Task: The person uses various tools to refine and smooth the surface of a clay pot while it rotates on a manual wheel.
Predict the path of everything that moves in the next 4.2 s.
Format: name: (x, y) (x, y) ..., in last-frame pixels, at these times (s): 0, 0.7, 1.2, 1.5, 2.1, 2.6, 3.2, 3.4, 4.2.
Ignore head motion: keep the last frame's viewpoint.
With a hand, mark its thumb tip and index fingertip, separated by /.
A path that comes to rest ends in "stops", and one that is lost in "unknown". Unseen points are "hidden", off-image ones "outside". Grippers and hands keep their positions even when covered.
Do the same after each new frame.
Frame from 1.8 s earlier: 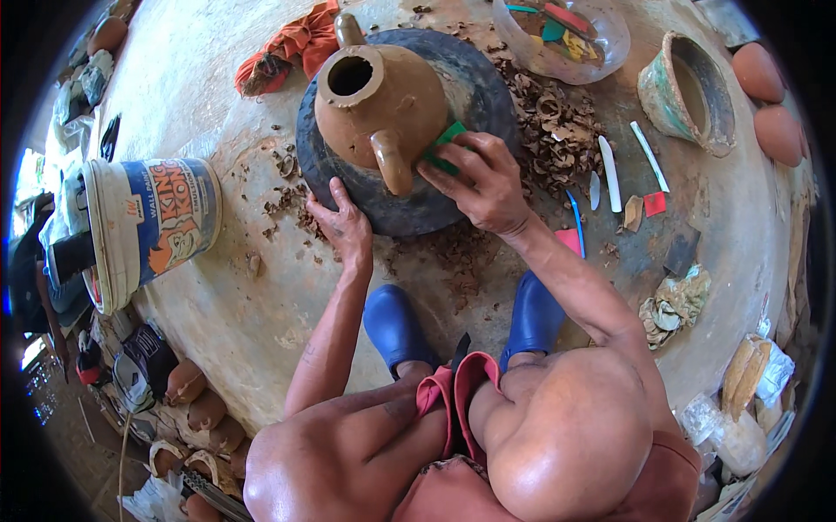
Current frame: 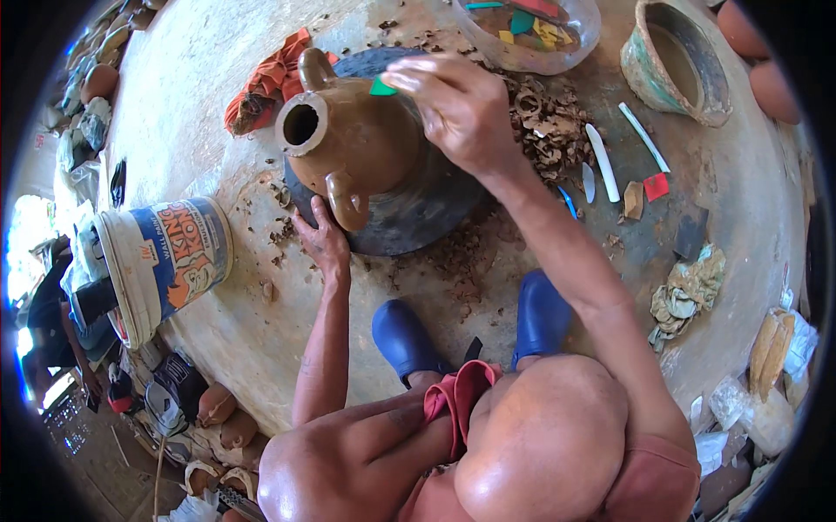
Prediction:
two-handled brown clay pot: (350, 136) (355, 139) (352, 133) (349, 136) (376, 130) (387, 124) (378, 124) (373, 126) (360, 128)
green plastic scraper: (383, 86) (360, 83) (417, 185) (400, 187) (396, 116) (416, 109) (398, 116) (357, 106) (399, 121)
left hand: (315, 198)/(301, 204) (309, 194)/(294, 197) (372, 232)/(377, 229) (313, 204)/(314, 204) (319, 194)/(316, 193) (341, 210)/(331, 214) (359, 222)/(341, 222) (358, 223)/(341, 225) (359, 225)/(348, 223)
right hand: (416, 93)/(385, 78) (390, 78)/(363, 72) (427, 175)/(418, 155) (414, 162)/(406, 138) (393, 94)/(385, 83) (409, 82)/(408, 80) (391, 87)/(394, 96) (361, 69)/(356, 66) (433, 138)/(403, 122)

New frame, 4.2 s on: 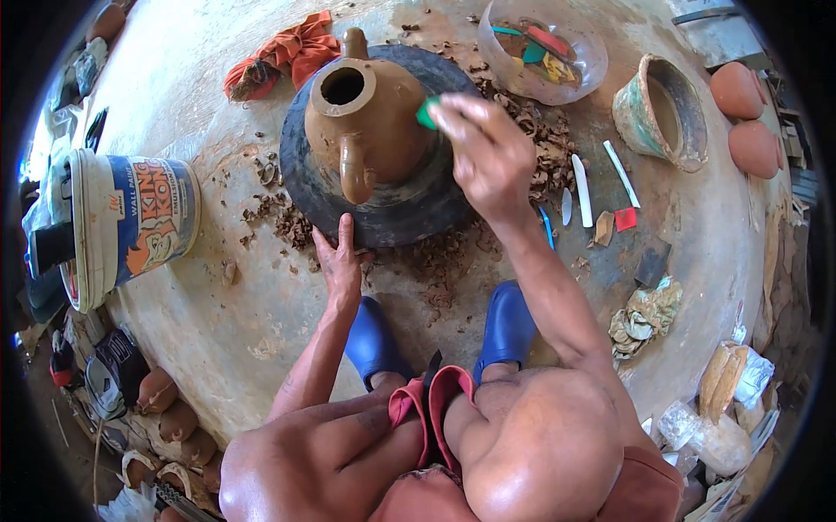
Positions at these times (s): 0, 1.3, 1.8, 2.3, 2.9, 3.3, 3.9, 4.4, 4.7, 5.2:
green plastic scraper: (428, 114) (430, 146) (428, 144) (404, 98) (392, 75) (427, 81) (442, 89) (445, 116) (421, 139) (411, 140)
left hand: (345, 214)/(329, 212) (374, 222)/(348, 222) (376, 223)/(351, 221) (326, 209)/(318, 203) (299, 182)/(288, 175) (299, 185)/(289, 180) (299, 190)/(294, 184) (300, 194)/(294, 188) (305, 198)/(298, 194) (321, 209)/(311, 204)
right hand: (453, 137)/(434, 114) (435, 176)/(410, 156) (422, 184)/(403, 165) (424, 135)/(395, 114) (429, 86)/(407, 71) (451, 100)/(431, 83) (455, 96)/(445, 81) (452, 128)/(451, 112) (436, 145)/(438, 133) (431, 157)/(420, 139)

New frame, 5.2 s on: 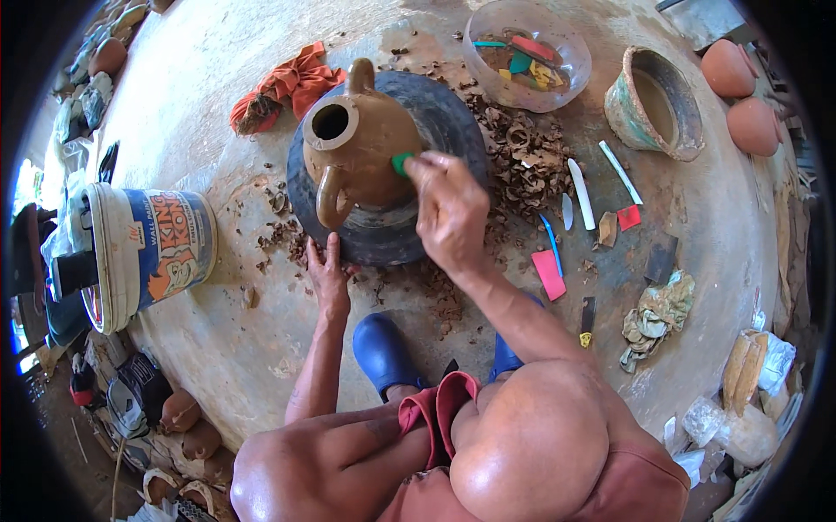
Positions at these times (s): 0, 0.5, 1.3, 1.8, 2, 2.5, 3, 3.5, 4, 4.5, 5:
green plastic scraper: (401, 163) (411, 110) (409, 123) (412, 134) (394, 124) (423, 124) (423, 120) (426, 158) (415, 180) (407, 178) (398, 139)
left hand: (330, 233)/(321, 229) (301, 198)/(311, 198) (316, 214)/(325, 216) (322, 220)/(326, 221) (332, 225)/(336, 227) (322, 218)/(330, 220) (344, 235)/(350, 235) (368, 242)/(384, 241) (372, 247)/(387, 246) (336, 230)/(358, 233) (339, 234)/(355, 234)
right hand: (422, 177)/(409, 161) (431, 116)/(416, 103) (436, 134)/(420, 113) (428, 154)/(411, 136) (415, 139)/(400, 122) (433, 122)/(420, 108) (441, 125)/(425, 106) (437, 187)/(414, 161) (421, 193)/(416, 177) (414, 172)/(409, 148) (416, 158)/(403, 139)

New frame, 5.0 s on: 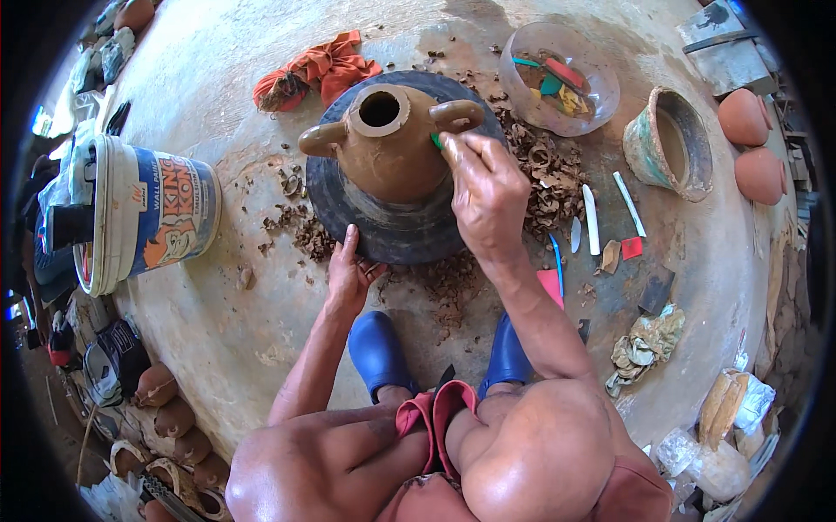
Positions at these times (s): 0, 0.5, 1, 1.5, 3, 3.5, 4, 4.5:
green plastic scraper: (438, 141) (440, 134) (458, 124) (457, 140) (456, 147) (451, 172) stops
left hand: (350, 227)/(364, 229) (371, 238)/(381, 239) (328, 210)/(339, 210) (327, 211)/(334, 211) (307, 192)/(325, 196) (311, 195)/(327, 197) (317, 206)/(339, 210) (333, 218)/(346, 224)
right hand: (451, 163)/(443, 142) (458, 154)/(444, 130) (474, 136)/(465, 117) (476, 149)/(470, 133) (468, 153)/(459, 135) (465, 171)/(455, 152) stops

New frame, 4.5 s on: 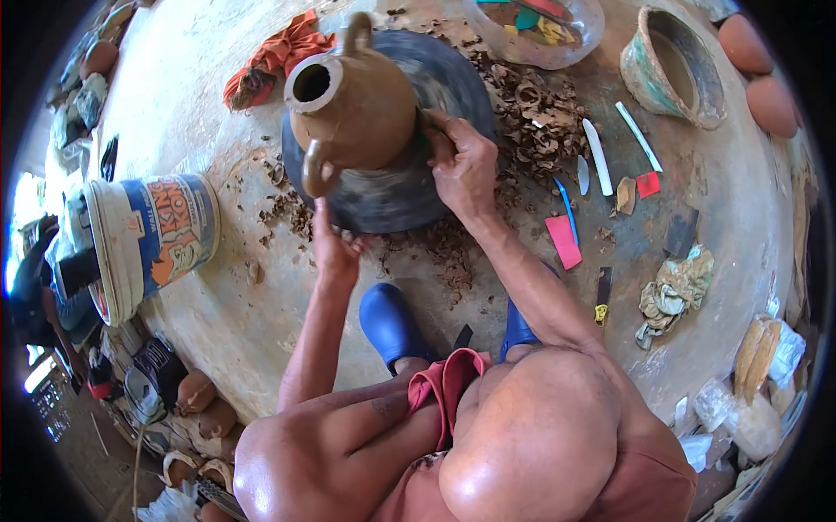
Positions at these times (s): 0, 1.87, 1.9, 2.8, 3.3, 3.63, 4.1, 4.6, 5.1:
dark round pottery wheel: (388, 134) (353, 145) (346, 147) (349, 139) (338, 151) (363, 154) (402, 131) (407, 110) (422, 116)
green plastic scraper: (425, 125) (617, 136) stops
small translucent white scraper: (583, 175) (583, 175) (583, 175) hidden hidden (605, 32) outside outside outside
left hand: (322, 197)/(341, 199) (282, 194)/(285, 191) (280, 196)/(282, 194) (301, 193)/(293, 182) (290, 206)/(288, 199) (294, 212)/(282, 206) (317, 171)/(313, 178) (326, 142)/(319, 153) (342, 148)/(331, 152)
right hand: (440, 129)/(429, 111) (631, 141)/(629, 134) (635, 146)/(633, 139) (569, 172)/(570, 158) (584, 180)/(580, 171) (596, 43)/(589, 23) (542, 32)/(546, 35) outside outside

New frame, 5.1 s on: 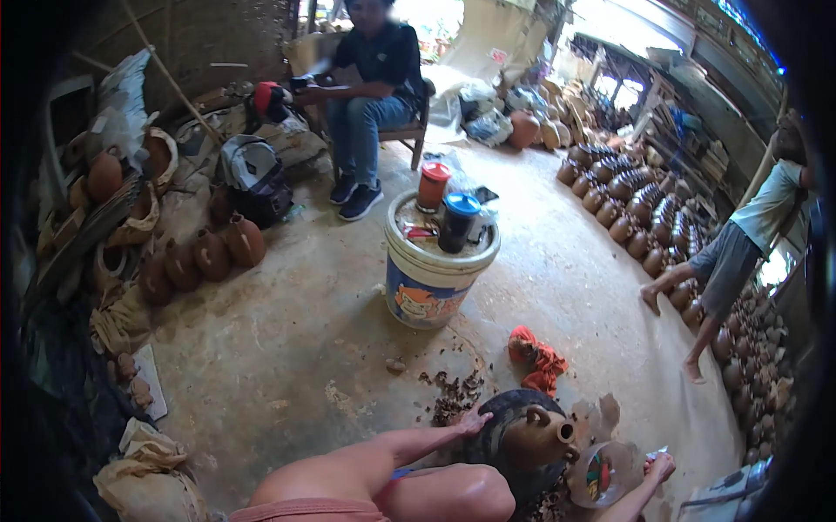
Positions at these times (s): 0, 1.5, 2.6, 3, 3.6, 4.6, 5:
dark round pottery wheel: (519, 450) (502, 440) (508, 443) (507, 441) (506, 441) (499, 438) (495, 434)
small translucent white scraper: (654, 454) (551, 445) (547, 464) (571, 439) (549, 456) (531, 457) (524, 458)
left hand: (488, 411)/(476, 399) (482, 391)/(475, 385) (471, 420)/(457, 410) (467, 434)/(451, 418) (481, 406)/(469, 390) (455, 435)/(445, 434) (486, 384)/(486, 377)
right hand: (653, 457)/(654, 455) (563, 446)/(564, 443) (552, 466)/(548, 465) (576, 443)/(572, 443) (537, 468)/(547, 457) (502, 462)/(513, 459) (523, 461)/(529, 459)

